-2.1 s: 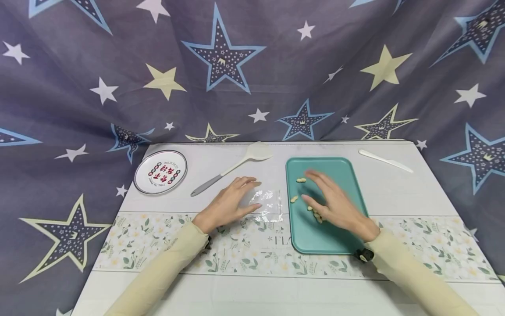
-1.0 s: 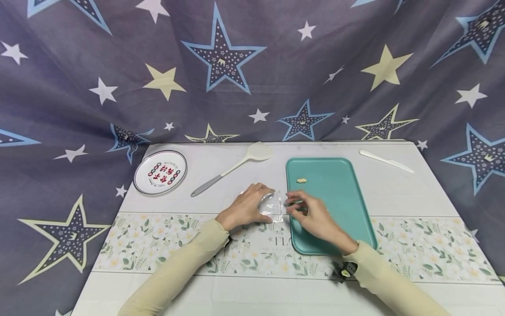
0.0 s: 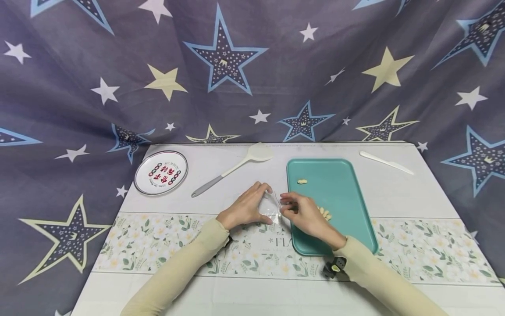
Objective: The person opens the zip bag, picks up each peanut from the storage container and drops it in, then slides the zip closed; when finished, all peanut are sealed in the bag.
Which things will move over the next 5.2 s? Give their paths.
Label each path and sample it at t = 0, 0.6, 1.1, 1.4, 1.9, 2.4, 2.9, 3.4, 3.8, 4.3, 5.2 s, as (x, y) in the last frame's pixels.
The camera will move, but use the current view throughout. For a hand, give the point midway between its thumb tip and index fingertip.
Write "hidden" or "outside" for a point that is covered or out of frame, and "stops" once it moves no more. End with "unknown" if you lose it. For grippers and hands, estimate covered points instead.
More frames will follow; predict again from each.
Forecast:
clear plastic zip bag: (268, 207) (268, 206) (267, 206) (268, 205) (269, 206) (268, 210) (266, 216) (266, 217) (266, 217) (268, 214) (269, 211)
left hand: (267, 207) (268, 206) (268, 203) (266, 197) (264, 199) (265, 199) (267, 200) (266, 202) (263, 201) stops
right hand: (276, 201) (273, 201) (270, 202) (270, 203) (268, 204) (267, 205) (265, 206) (265, 207) (264, 205) (266, 203) (270, 202)

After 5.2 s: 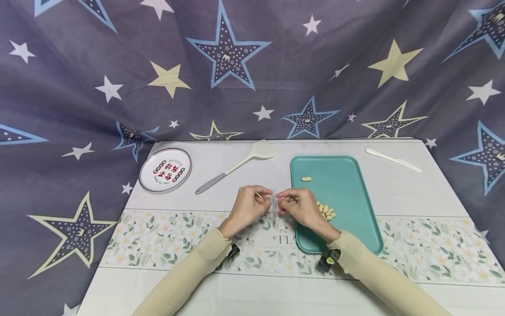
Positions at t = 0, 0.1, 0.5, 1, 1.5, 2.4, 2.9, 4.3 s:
clear plastic zip bag: (272, 209) (272, 209) (268, 200) (269, 200) (270, 200) (269, 199) stops
left hand: (265, 196) (265, 194) (265, 192) (274, 196) (277, 197) (275, 196) stops
right hand: (274, 199) (274, 198) (275, 195) (272, 193) (273, 193) (274, 193) (276, 192) (278, 190)

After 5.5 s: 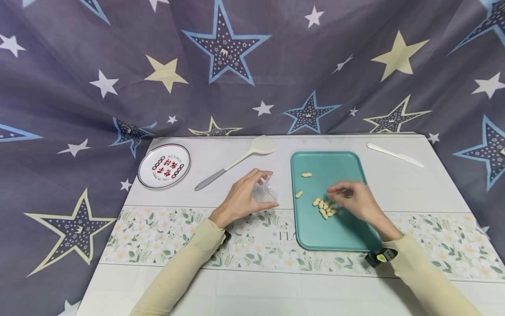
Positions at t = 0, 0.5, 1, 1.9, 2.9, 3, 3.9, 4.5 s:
peanut in shell: (331, 213) (331, 213) (333, 212) (333, 209) (307, 196) (302, 193) (277, 192) (276, 196)
right hand: (323, 194) (327, 207) (326, 208) (329, 210) (301, 197) (298, 195) (273, 193) (273, 198)

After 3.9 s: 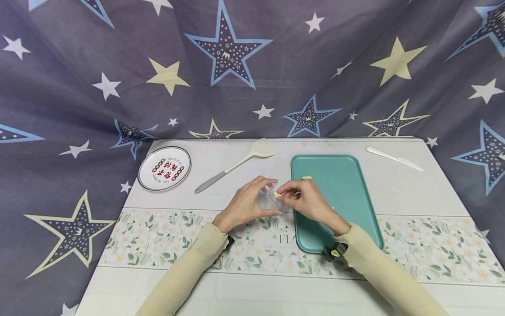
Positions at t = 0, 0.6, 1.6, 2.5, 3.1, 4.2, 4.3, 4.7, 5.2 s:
peanut in shell: (328, 212) (328, 212) (328, 212) (328, 212) (328, 212) (327, 212) (327, 211) (323, 206) (307, 200)
right hand: (273, 196) (273, 201) (299, 195) (322, 204) (324, 211) (322, 213) (322, 212) (317, 207) (301, 201)

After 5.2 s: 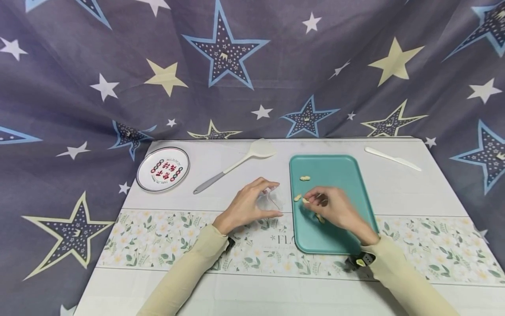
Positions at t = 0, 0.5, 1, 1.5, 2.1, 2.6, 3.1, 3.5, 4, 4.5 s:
peanut in shell: (305, 201) (290, 196) (280, 197) (280, 202) hidden hidden hidden hidden hidden hidden
right hand: (299, 202) (284, 197) (275, 199) (276, 203) (282, 201) (297, 198) (310, 203) (317, 210) (315, 216) (311, 220)

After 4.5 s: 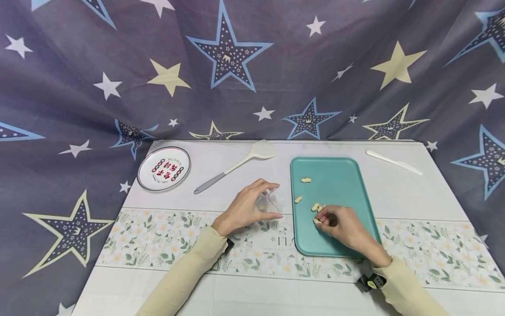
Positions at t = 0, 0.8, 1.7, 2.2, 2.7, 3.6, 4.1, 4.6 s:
peanut in shell: (317, 221) (313, 213) (294, 201) (282, 200) (280, 204) (275, 204) (270, 206) (269, 207)
right hand: (311, 223) (306, 214) (287, 202) (277, 201) (275, 206) (286, 203) (303, 205) (317, 206)

